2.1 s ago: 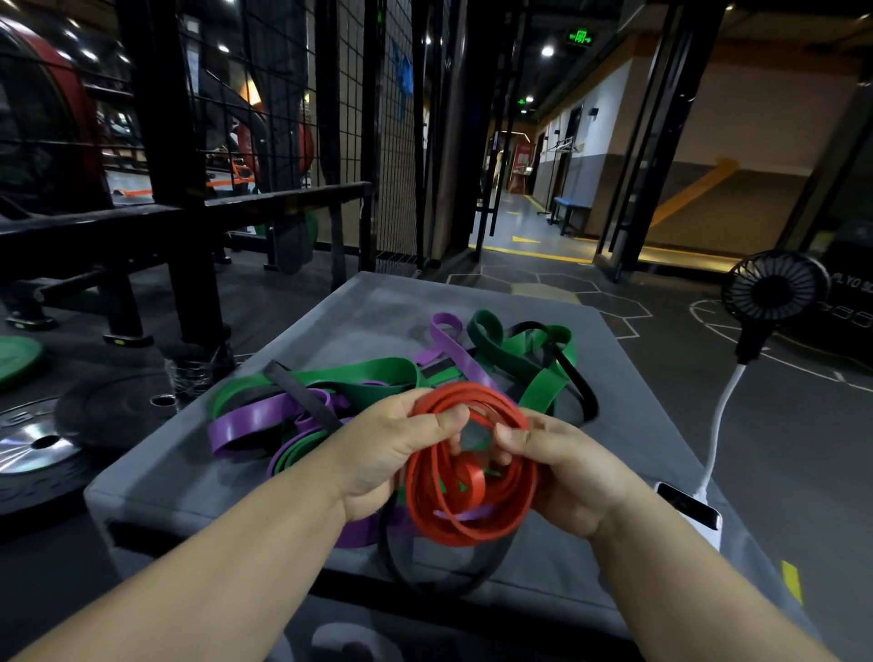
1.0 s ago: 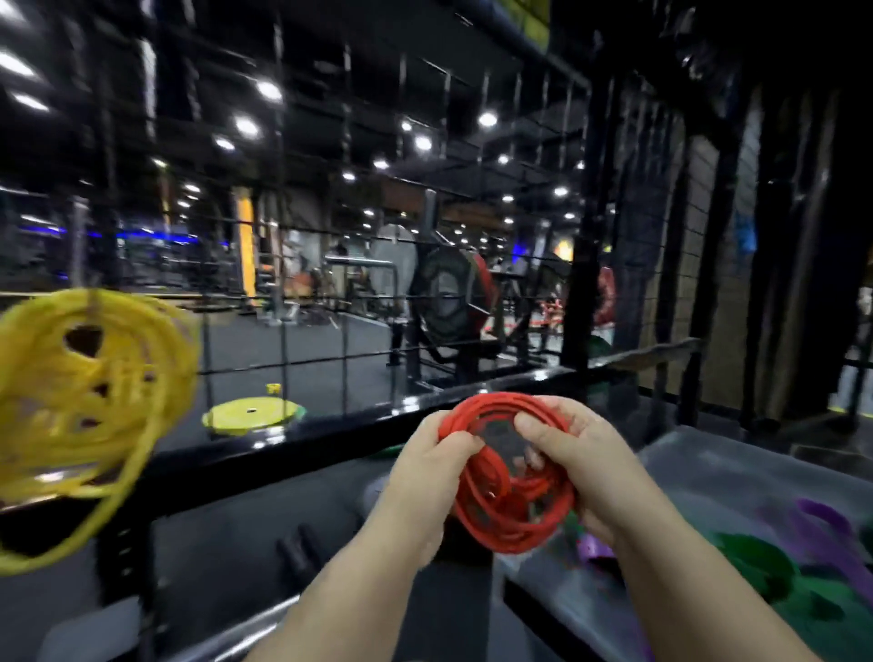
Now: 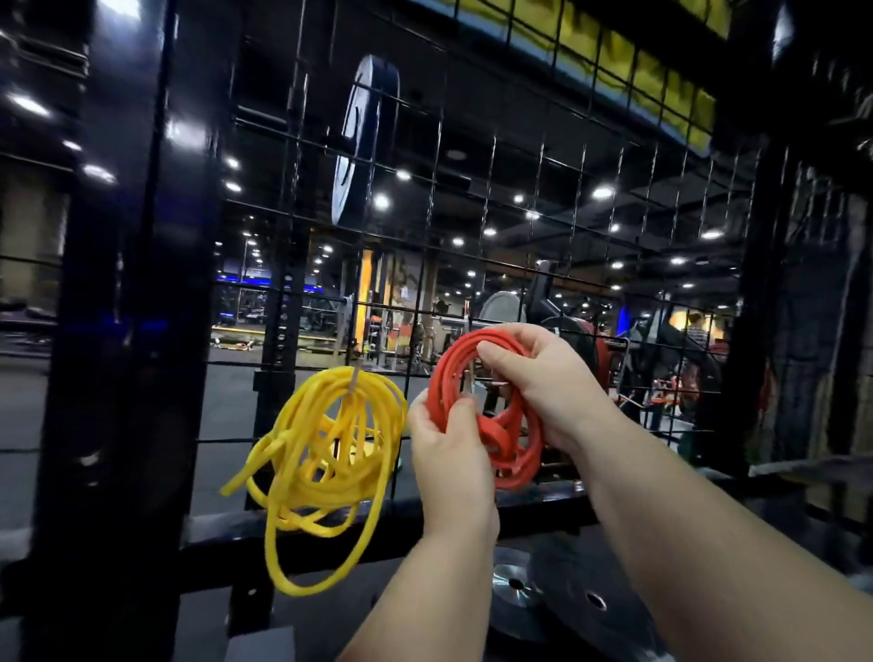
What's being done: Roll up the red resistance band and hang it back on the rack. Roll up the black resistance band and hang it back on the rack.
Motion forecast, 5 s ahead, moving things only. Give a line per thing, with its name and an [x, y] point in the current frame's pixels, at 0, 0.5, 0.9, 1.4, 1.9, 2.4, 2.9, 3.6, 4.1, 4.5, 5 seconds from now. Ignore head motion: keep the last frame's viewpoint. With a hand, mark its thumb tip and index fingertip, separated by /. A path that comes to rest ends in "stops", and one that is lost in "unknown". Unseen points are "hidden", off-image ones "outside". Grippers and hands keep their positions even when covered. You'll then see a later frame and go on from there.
red resistance band: [487, 407] [487, 445] [468, 437] [459, 442] [459, 442] hidden hidden hidden hidden hidden hidden
left hand: [466, 396]/[462, 384] [467, 419]/[458, 417] [474, 439]/[437, 438] [519, 534]/[514, 530] outside outside outside outside outside/[678, 647] outside/[757, 650] outside
right hand: [477, 347]/[475, 335] [476, 390]/[479, 389] [473, 425]/[487, 401] [552, 484]/[544, 481] outside outside outside outside outside outside outside

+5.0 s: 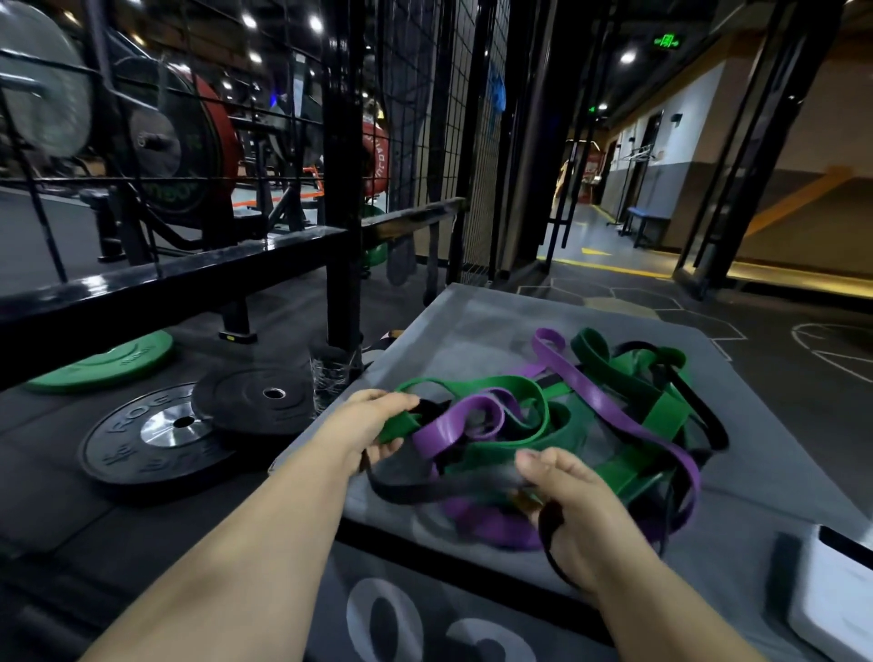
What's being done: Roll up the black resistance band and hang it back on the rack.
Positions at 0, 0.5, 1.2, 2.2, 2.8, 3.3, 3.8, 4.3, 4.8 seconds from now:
black resistance band: [457, 485] [592, 534] [566, 469] [661, 315] [660, 509] [640, 608] [657, 534] [660, 605] [557, 434]
bright green resistance band: [525, 430] [531, 442] [519, 398] [680, 474] stops
purple resistance band: [532, 430] [556, 449] [501, 426] [633, 475] [633, 475] [633, 475] [633, 475] [633, 475] [688, 432]
left hand: [420, 398]/[402, 400] [455, 449]/[395, 441] [396, 357]/[393, 363] [536, 350]/[603, 452] [624, 480]/[646, 484] [695, 568]/[673, 526] [604, 451]/[595, 505] [669, 479]/[632, 513] [580, 318]/[591, 343]
right hand: [507, 468]/[541, 476] [574, 444]/[598, 471] [555, 497]/[593, 502] [630, 273]/[652, 308] [678, 493]/[690, 514] [644, 450]/[592, 529] [582, 433]/[604, 443] [591, 543]/[577, 537] [621, 399]/[590, 437]

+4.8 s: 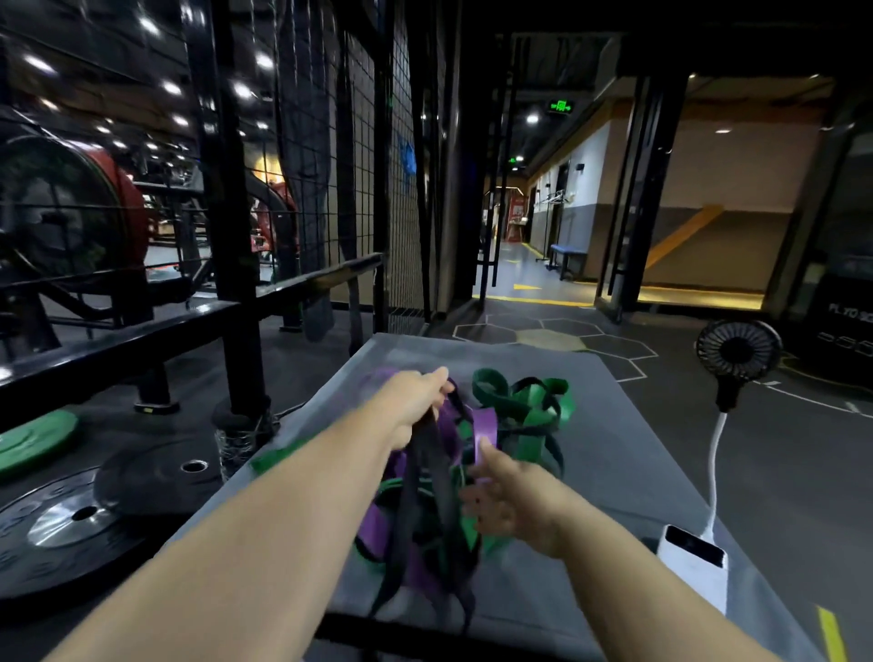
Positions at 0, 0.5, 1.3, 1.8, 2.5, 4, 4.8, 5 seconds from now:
black resistance band: [430, 478] [463, 387] [490, 373] [485, 359] [485, 358] [553, 451] [606, 486] [612, 514]
bright green resistance band: [484, 444] [484, 444] [484, 444] [484, 444] [484, 444] [484, 444] [502, 435] [528, 438]
purple resistance band: [457, 471] [477, 386] stops
left hand: [444, 369]/[453, 391] [487, 284]/[493, 304] [490, 292]/[498, 294] [496, 291]/[513, 356] [515, 259]/[505, 268] [523, 433]/[486, 418] [440, 426]/[439, 421] [490, 459]/[500, 430]
right hand: [478, 438]/[462, 475] [489, 274]/[476, 292] [504, 293]/[459, 376] [510, 271]/[515, 275] [535, 274]/[473, 345] [510, 401]/[530, 394] [573, 384]/[588, 424] [577, 418]/[579, 456]

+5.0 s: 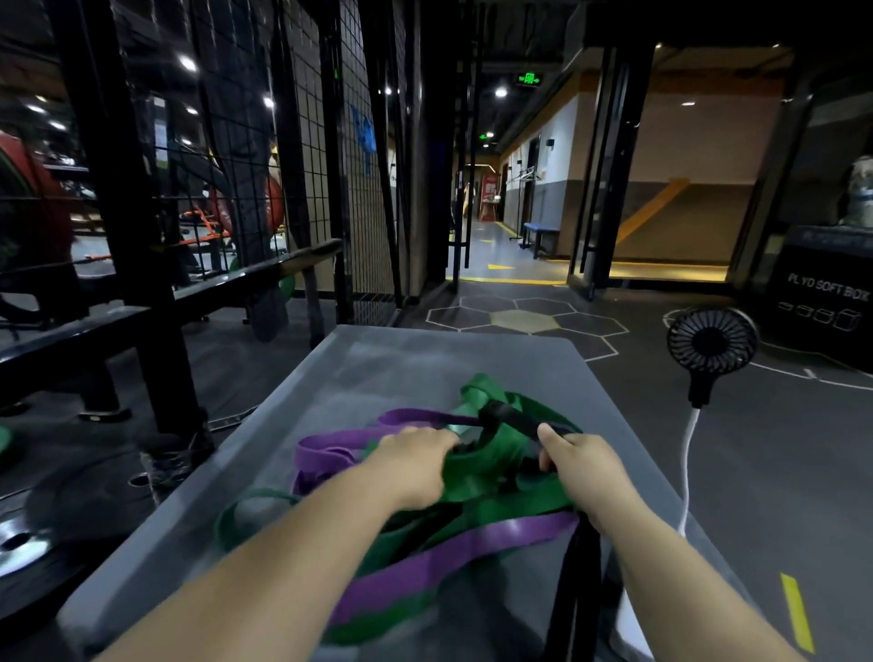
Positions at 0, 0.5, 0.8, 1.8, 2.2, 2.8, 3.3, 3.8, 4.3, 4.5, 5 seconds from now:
black resistance band: [580, 532] [617, 560] [639, 551] [601, 556] [602, 567] [620, 552] [607, 552] [618, 557] [595, 457] [555, 462] [450, 490]
bright green resistance band: [471, 478] [469, 474] [565, 465] [516, 492] [494, 503] [538, 460] [372, 579] stops
dark green resistance band: [416, 525] [416, 525] [416, 525] [416, 525] [416, 525] [500, 476] [464, 521] [480, 478] [470, 526] stops
left hand: [446, 475]/[458, 439] [549, 503]/[520, 447] [516, 491]/[516, 429] [497, 487]/[510, 391] [502, 483]/[493, 425] [481, 381]/[484, 377] [466, 432]/[456, 401] [459, 432]/[455, 409] [495, 405]/[519, 448] [481, 435]/[515, 438] [378, 464]/[401, 472]
right hand: [541, 424]/[543, 469] [562, 446]/[574, 504] [608, 443]/[604, 487] [550, 445]/[551, 488] [553, 450]/[552, 491] [600, 444]/[590, 481] [556, 446]/[561, 476] [563, 451]/[564, 471] [553, 451]/[578, 464] [514, 468]/[537, 500] [504, 500]/[479, 540]

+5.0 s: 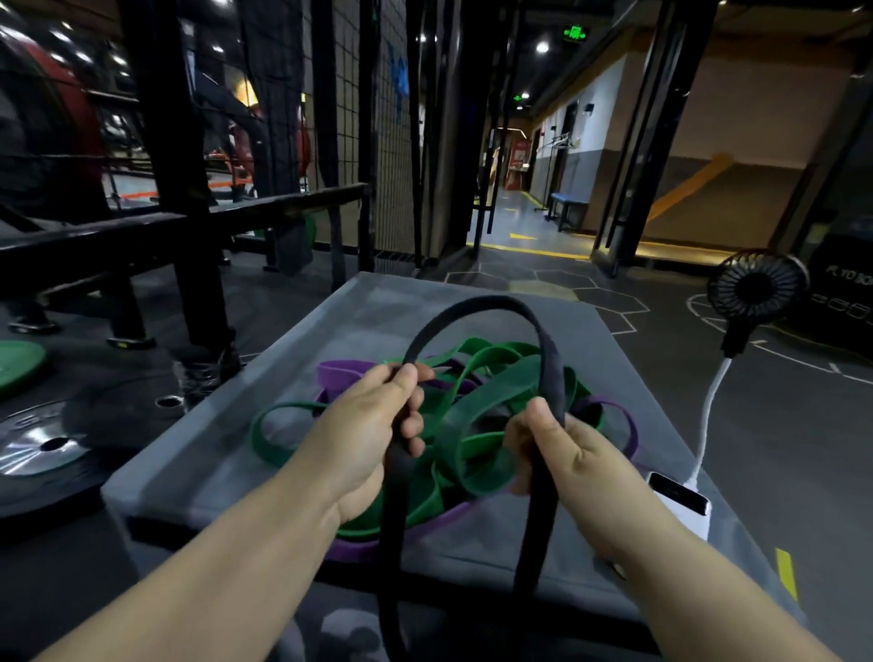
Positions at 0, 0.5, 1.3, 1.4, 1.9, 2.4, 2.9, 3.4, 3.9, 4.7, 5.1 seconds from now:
black resistance band: [480, 396] [503, 449] [531, 520] [506, 523] [483, 543] [469, 544] [471, 523] [497, 502] [547, 452] [580, 443] [524, 470]
left hand: [410, 369]/[432, 378] [431, 422]/[453, 450] [493, 491]/[487, 473] [498, 475]/[491, 470] [434, 513]/[436, 484] [468, 449]/[493, 459] [459, 422]/[476, 435] [477, 446]/[492, 452] [487, 523]/[471, 500] [476, 595]/[482, 601] [488, 485]/[505, 495]
right hand: [536, 402]/[505, 445] [524, 366]/[508, 420] [519, 404]/[499, 443] [487, 430]/[466, 470] [450, 479]/[448, 541] [477, 541]/[436, 579] [491, 437]/[472, 510] [509, 392]/[469, 424] [580, 332]/[548, 345] [679, 311]/[654, 332] [529, 377]/[523, 396]

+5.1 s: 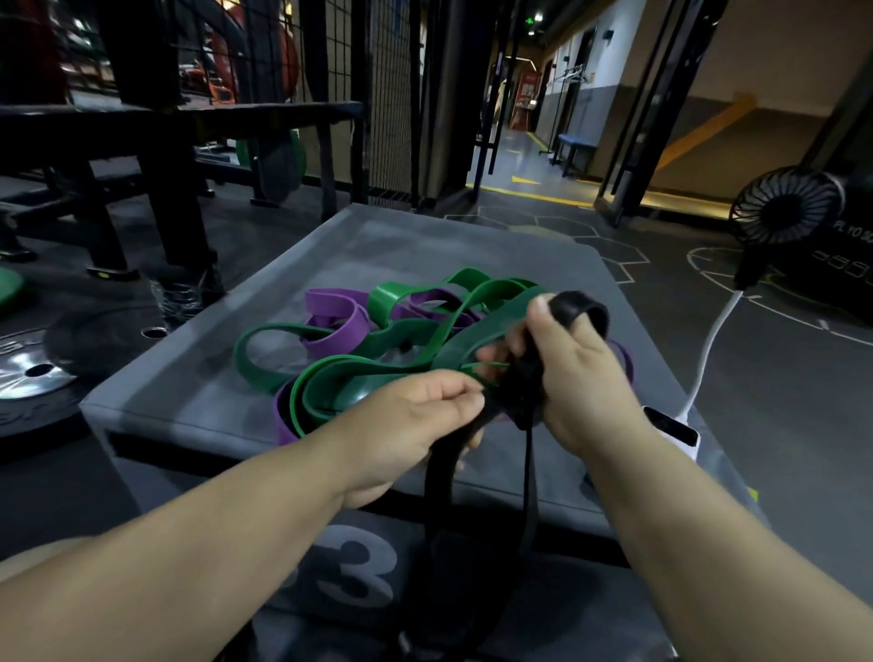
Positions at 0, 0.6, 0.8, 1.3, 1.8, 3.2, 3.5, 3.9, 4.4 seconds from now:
black resistance band: [521, 389] [497, 400] [513, 395] [496, 431] [439, 441] [615, 346] [632, 345] [613, 346] [575, 378]
left hand: [483, 403]/[500, 413] [475, 402]/[453, 385] [495, 474]/[466, 406] [439, 359]/[441, 360] [428, 356]/[433, 365] [487, 442]/[494, 445] [468, 411]/[462, 415] [486, 457]/[497, 451] [500, 499]/[528, 459]
right hand: [532, 294]/[524, 315] [482, 311]/[487, 365] [521, 301]/[509, 350] [468, 402]/[470, 429] [456, 392]/[456, 457] [695, 219]/[655, 243] [708, 227]/[682, 257] [715, 219]/[692, 253] [618, 264]/[609, 293]

